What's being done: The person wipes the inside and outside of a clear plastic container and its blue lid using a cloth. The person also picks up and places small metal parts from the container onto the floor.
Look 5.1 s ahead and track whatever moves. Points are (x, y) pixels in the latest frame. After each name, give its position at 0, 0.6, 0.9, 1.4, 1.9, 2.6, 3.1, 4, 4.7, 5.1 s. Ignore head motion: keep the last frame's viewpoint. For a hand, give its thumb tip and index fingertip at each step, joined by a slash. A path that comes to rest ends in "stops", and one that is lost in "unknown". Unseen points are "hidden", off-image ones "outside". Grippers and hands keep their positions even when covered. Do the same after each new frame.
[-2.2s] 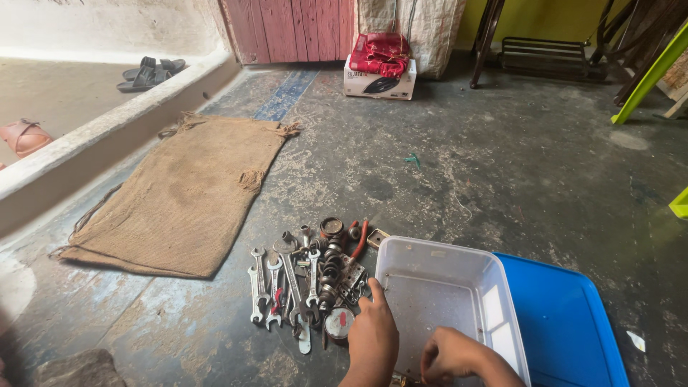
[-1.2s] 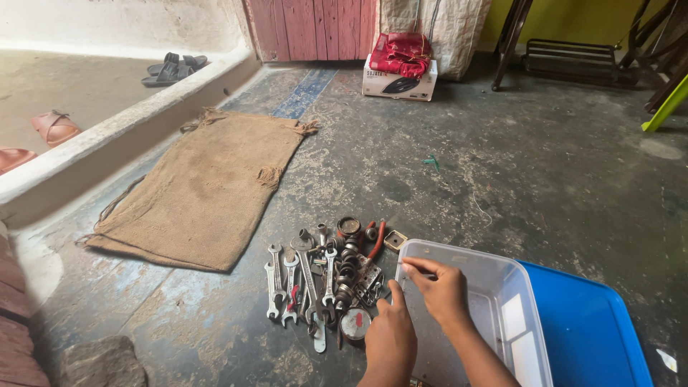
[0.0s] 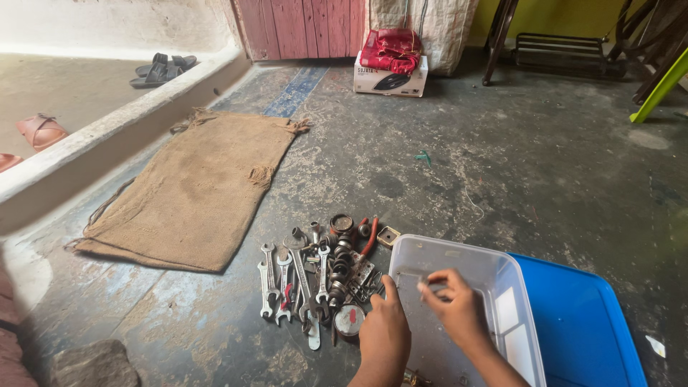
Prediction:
right hand: (418, 289)/(427, 282) (389, 265)/(391, 246) (446, 306)/(441, 302) (459, 382)/(463, 376) (395, 265)/(394, 254) (420, 310)/(417, 279) (399, 283)/(397, 279) (392, 252)/(393, 236) (502, 356)/(496, 340) (493, 379)/(493, 380)

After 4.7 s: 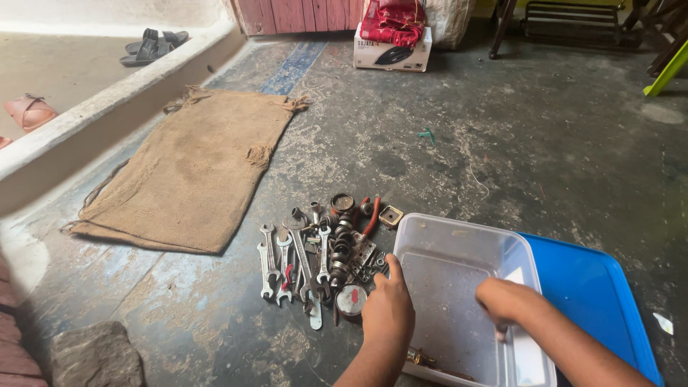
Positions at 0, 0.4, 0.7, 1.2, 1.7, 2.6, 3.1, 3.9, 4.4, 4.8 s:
slim tool with amber handle: (425, 359) (425, 359) (425, 359) (433, 318) (460, 250) (374, 243) (372, 250) (363, 276) stops
small metal bolt: hidden hidden hidden hidden hidden hidden hidden hidden (420, 278) (396, 238)
left hand: (394, 298)/(385, 257) (395, 300)/(385, 257) (396, 298)/(384, 256) (397, 299)/(385, 257) (396, 297)/(384, 255) (400, 301)/(380, 252) (397, 300)/(385, 273) (395, 307)/(392, 246) (398, 295)/(384, 246) (395, 295)/(387, 250)
right hand: (506, 334)/(500, 318) (497, 357)/(497, 357) (480, 375)/(464, 372) (453, 312)/(433, 304) (465, 266)/(463, 258) (422, 336)/(424, 315) (417, 347)/(423, 339) (419, 351)/(423, 341) (426, 290)/(427, 282) (404, 247)/(407, 238)

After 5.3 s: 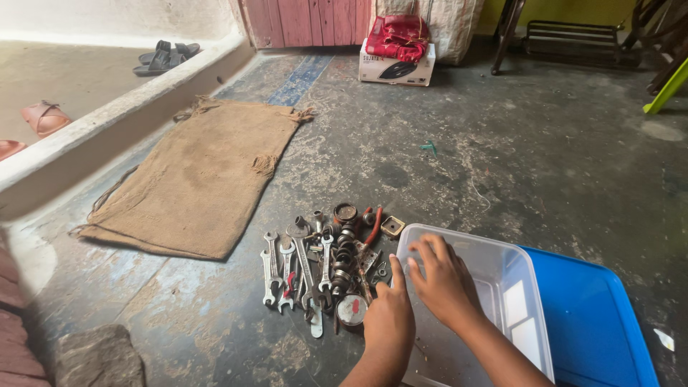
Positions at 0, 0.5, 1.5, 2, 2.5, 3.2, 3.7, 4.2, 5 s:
left hand: (398, 303)/(388, 258) (393, 306)/(385, 258) (395, 310)/(385, 258) (407, 320)/(385, 258) (397, 307)/(392, 258) (401, 307)/(389, 260) (401, 269)/(391, 270) (401, 275)/(394, 274) (398, 275)/(391, 273)
right hand: (410, 265)/(413, 250) (425, 377)/(431, 362) (422, 376)/(414, 362) (422, 351)/(421, 343) (429, 276)/(428, 267) (428, 304)/(420, 276) (397, 351)/(391, 325) (419, 272)/(421, 260) (414, 345)/(411, 324)

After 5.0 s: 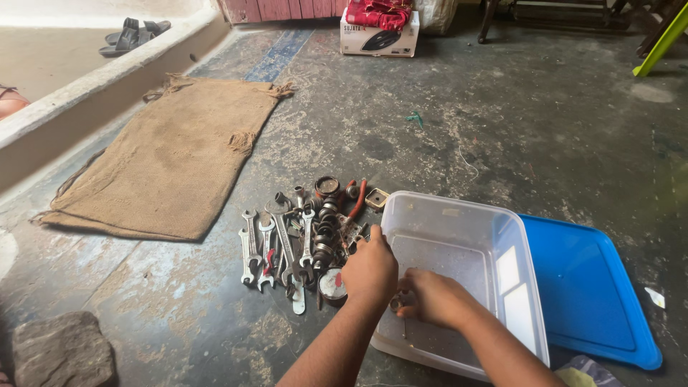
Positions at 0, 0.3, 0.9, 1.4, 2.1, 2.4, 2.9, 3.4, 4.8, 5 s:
small metal ring: (400, 302) (406, 278) hidden hidden hidden hidden hidden hidden hidden hidden
long thin nail: (405, 328) (405, 328) (405, 328) (404, 319) (368, 218) hidden hidden hidden hidden hidden
right hand: (403, 313)/(399, 292) (402, 288)/(402, 269) (406, 220)/(407, 206) (399, 315)/(410, 315) (393, 209)/(389, 204) (414, 252)/(412, 237) (378, 303)/(381, 289) (400, 256)/(400, 247) (451, 361)/(443, 355) (497, 372)/(488, 369)

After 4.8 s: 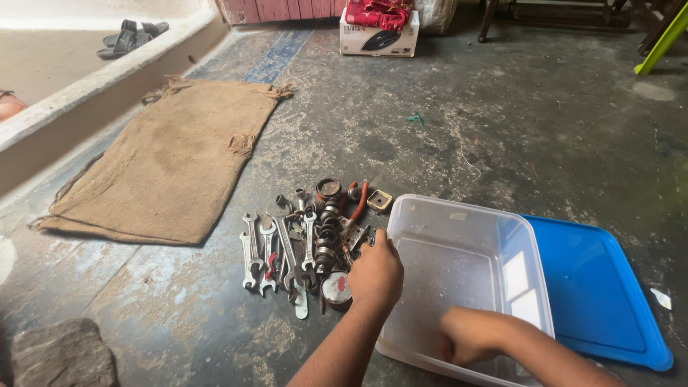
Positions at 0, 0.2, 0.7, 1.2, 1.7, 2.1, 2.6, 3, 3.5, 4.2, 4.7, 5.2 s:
clear plastic container: (463, 288) (464, 288) (464, 288) (465, 288) (465, 287) (468, 282) (475, 250) (490, 223) (474, 274) (471, 272) (466, 269) (462, 267)
left hand: (391, 243)/(383, 242) (391, 243)/(384, 241) (390, 242)/(384, 243) (390, 248)/(384, 244) (394, 250)/(381, 232) (388, 247)/(383, 239) (391, 221)/(384, 217) (390, 240)/(386, 220) (385, 280)/(381, 261) (374, 283)/(378, 259) (376, 278)/(377, 249) (372, 277)/(376, 247)
right hand: (457, 366)/(449, 360) (504, 376)/(494, 374) (490, 359)/(487, 358) (498, 336)/(492, 332) (382, 222)/(384, 217) (443, 231)/(435, 226) (542, 247)/(558, 240) (545, 264)/(564, 256) (531, 295)/(529, 295) (528, 299)/(523, 292) (524, 295)/(518, 292) (514, 296)/(510, 289)

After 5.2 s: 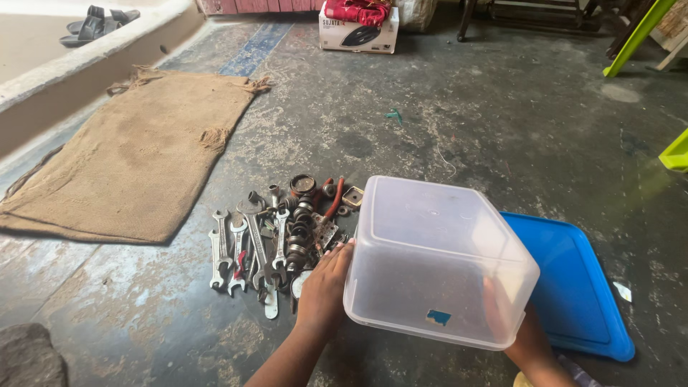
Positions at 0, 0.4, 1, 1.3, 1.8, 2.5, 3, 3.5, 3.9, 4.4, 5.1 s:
clear plastic container: (436, 261) (434, 258) (435, 255) (447, 221) (422, 280) (423, 288) (427, 289) (432, 287) (431, 285) stops
yellow and purple cloth: (559, 374) (559, 374) (559, 374) (559, 374) (559, 374) outside (496, 306) (498, 315) (492, 311) (488, 318) (497, 288)
left hand: (346, 273)/(350, 242) (347, 267)/(348, 239) (350, 263)/(349, 246) (360, 226)/(347, 228) (352, 229)/(341, 239) (351, 246)/(344, 241) (356, 242)/(348, 238) (368, 261)/(343, 255) (362, 281)/(350, 223) (361, 278)/(350, 221) (358, 277)/(350, 219)
right hand: (487, 289)/(484, 282) (486, 288)/(481, 279) (485, 286)/(478, 276) (506, 250)/(508, 257) (488, 256)/(496, 263) (508, 381)/(516, 344) (479, 284)/(508, 247) (492, 302)/(504, 258) (489, 303)/(498, 257) (479, 301)/(491, 263) (487, 295)/(497, 253)

